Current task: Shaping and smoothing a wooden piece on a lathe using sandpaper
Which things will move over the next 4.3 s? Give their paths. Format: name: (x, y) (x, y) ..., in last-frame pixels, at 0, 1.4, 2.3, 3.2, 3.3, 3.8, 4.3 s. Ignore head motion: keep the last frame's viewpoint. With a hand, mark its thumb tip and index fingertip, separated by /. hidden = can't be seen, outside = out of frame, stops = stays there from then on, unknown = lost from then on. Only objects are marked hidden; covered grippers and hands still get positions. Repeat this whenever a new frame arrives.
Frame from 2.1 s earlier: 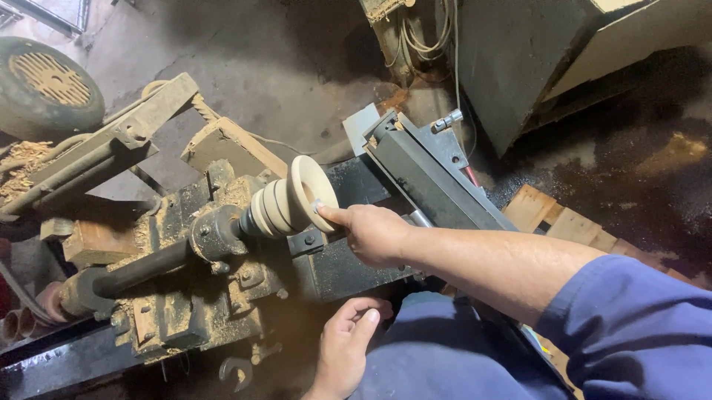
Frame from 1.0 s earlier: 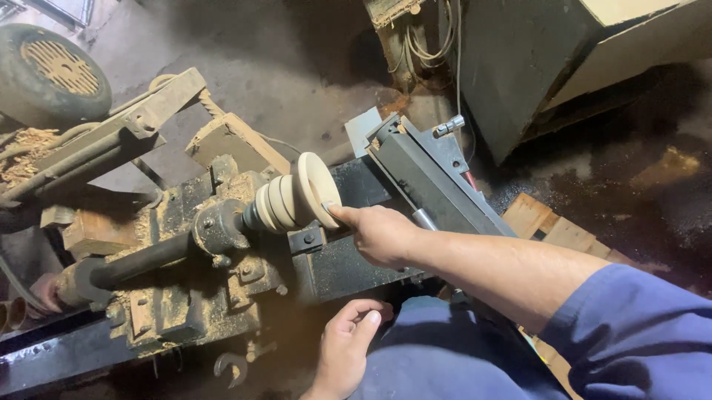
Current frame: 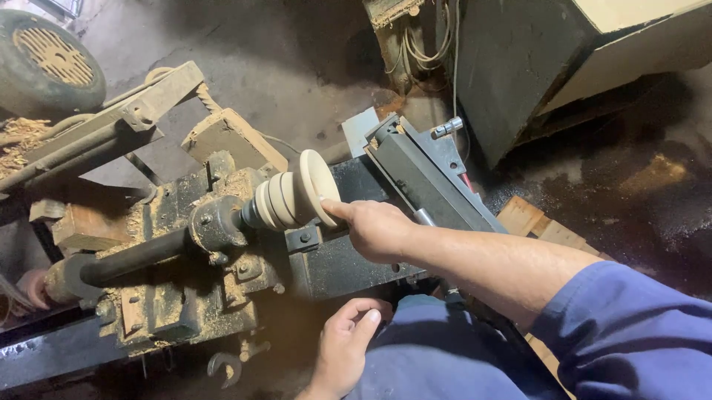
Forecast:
grey sandpaper strip: (326, 202) (332, 210) (332, 212) (333, 213) (334, 215) hidden hidden
left hand: (375, 314)/(387, 310) (375, 320)/(385, 317) (368, 320)/(380, 317) (370, 320)/(382, 322) (367, 319)/(380, 319) (359, 322)/(371, 316) (358, 320)/(370, 315)
right hand: (362, 229)/(324, 203) (364, 242)/(330, 208) (365, 246)/(329, 210) (366, 248)/(331, 211) (369, 251)/(332, 212) (360, 236)/(321, 209) (353, 226)/(338, 221)

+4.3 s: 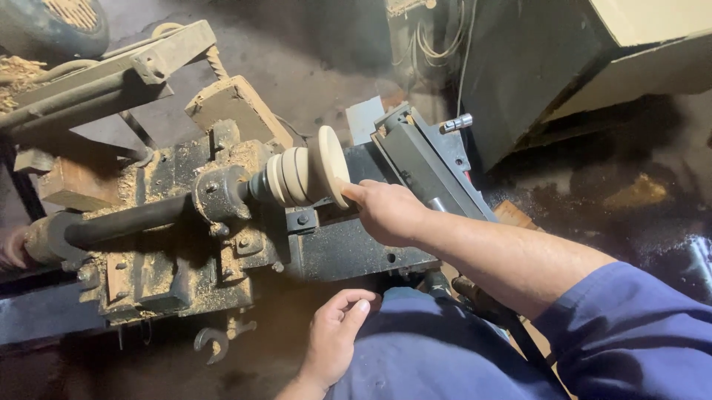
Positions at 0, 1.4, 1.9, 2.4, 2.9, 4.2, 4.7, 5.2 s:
left hand: (363, 303)/(375, 300) (391, 302)/(403, 301) (389, 303)/(400, 302) (388, 301)/(400, 300) (386, 303)/(396, 301) (383, 303)/(390, 306) (379, 298)/(389, 299) (377, 308)/(388, 306)
right hand: (366, 208)/(350, 202) (382, 218)/(340, 184) (378, 217)/(341, 184) (379, 220)/(343, 184) (379, 222)/(346, 186) (377, 224)/(348, 184) (380, 215)/(337, 184) (377, 222)/(345, 185)

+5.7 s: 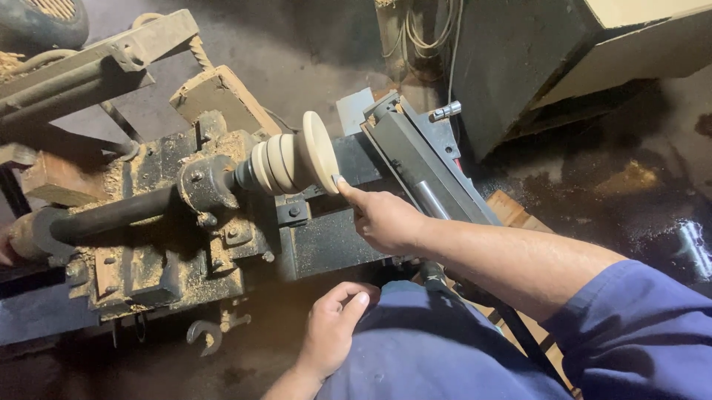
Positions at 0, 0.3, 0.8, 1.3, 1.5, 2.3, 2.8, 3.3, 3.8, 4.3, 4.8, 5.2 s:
grey sandpaper strip: (336, 180) (336, 181) (335, 187) (334, 192) (334, 195) (329, 252) (302, 245) (315, 214) (315, 177) stops
left hand: (363, 296)/(374, 296) (364, 295)/(376, 296) (349, 292)/(363, 289) (339, 304)/(353, 301) (331, 309)/(348, 305) (328, 281)/(351, 267) (309, 252)/(313, 227) (314, 236)/(317, 224) (301, 222)/(296, 186) (298, 219)/(293, 183) (309, 219)/(303, 185) (306, 219)/(302, 185)
right hand: (367, 221)/(336, 179) (367, 221)/(334, 179) (362, 206)/(319, 189) (355, 208)/(334, 211) (348, 203)/(337, 207) (347, 272)/(333, 262) (309, 272)/(305, 242) (315, 198)/(320, 183) (318, 174)/(332, 161) stops

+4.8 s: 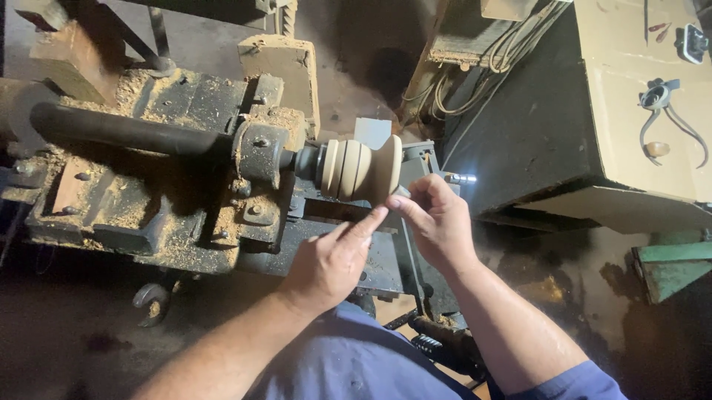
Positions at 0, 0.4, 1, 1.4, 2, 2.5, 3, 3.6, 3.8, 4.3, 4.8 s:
grey sandpaper strip: (396, 198) (395, 199) (380, 198) (367, 196) (383, 192) (392, 191) (390, 186) (368, 192) (375, 184) (370, 196) (346, 200)
left hand: (363, 238)/(384, 206) (360, 236)/(380, 206) (369, 229)/(376, 194) (375, 231)/(377, 208) (371, 227)/(382, 193) (365, 226)/(386, 198) (365, 231)/(383, 196) (360, 229)/(366, 194) (372, 228)/(379, 190) (362, 228)/(365, 196) (350, 237)/(329, 185)
right hand: (392, 198)/(407, 198) (389, 200)/(407, 198) (391, 209)/(399, 184) (362, 218)/(353, 197) (389, 196)/(381, 183) (406, 193)/(413, 180) (400, 194)/(399, 185) (378, 208)/(374, 192) (370, 207)/(363, 190) (374, 203)/(371, 180) (358, 172)/(360, 150)

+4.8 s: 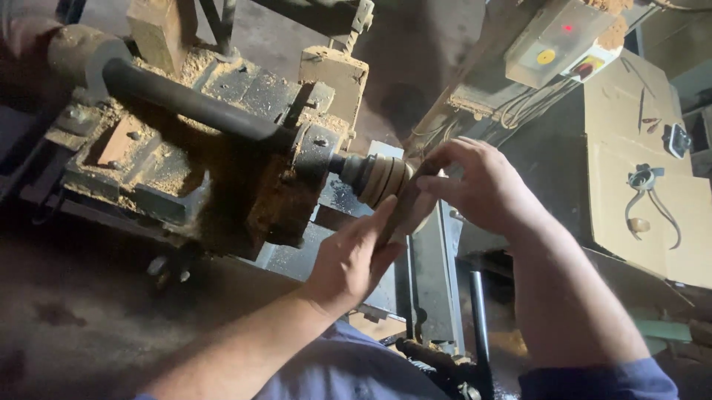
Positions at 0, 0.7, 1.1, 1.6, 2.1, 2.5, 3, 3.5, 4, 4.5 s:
grey sandpaper strip: (403, 209) (408, 180) (404, 180) (385, 177) (385, 177) (401, 181) (389, 176) (372, 179) (366, 175) (359, 223)
left hand: (398, 243)/(395, 192) (395, 227)/(407, 192) (381, 224)/(400, 193) (382, 215)/(378, 176) (384, 220)/(386, 189) (383, 233)/(389, 199) (378, 220)/(387, 188) (366, 227)/(371, 192) (355, 221)/(362, 181) (353, 245)/(344, 252)
right hand: (419, 187)/(423, 168) (407, 166)/(412, 158) (402, 165)/(405, 157) (389, 160)/(394, 155) (386, 159)/(393, 152) (403, 165)/(402, 156) (391, 163)/(399, 153) (385, 158)/(388, 155) (372, 159)/(381, 150) (368, 256)/(384, 207)

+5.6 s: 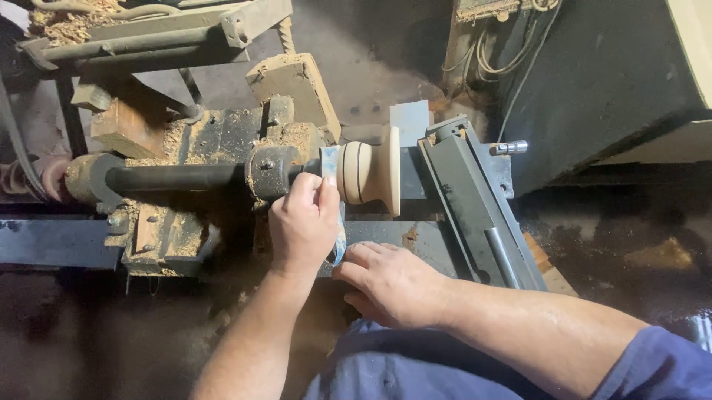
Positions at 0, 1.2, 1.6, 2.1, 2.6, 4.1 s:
grey sandpaper strip: (335, 209) (323, 227) (328, 230) (315, 221) (318, 189) (324, 185)
left hand: (327, 179)/(320, 198) (317, 211)/(319, 221) (336, 249)/(331, 242) (329, 253)/(306, 220) (336, 238)/(321, 201) (338, 227)/(331, 197)
right hand: (349, 297)/(340, 279) (330, 314)/(355, 303) (340, 258)/(335, 217) (310, 197)/(328, 191) (315, 171)/(331, 153) (309, 168)/(330, 149)

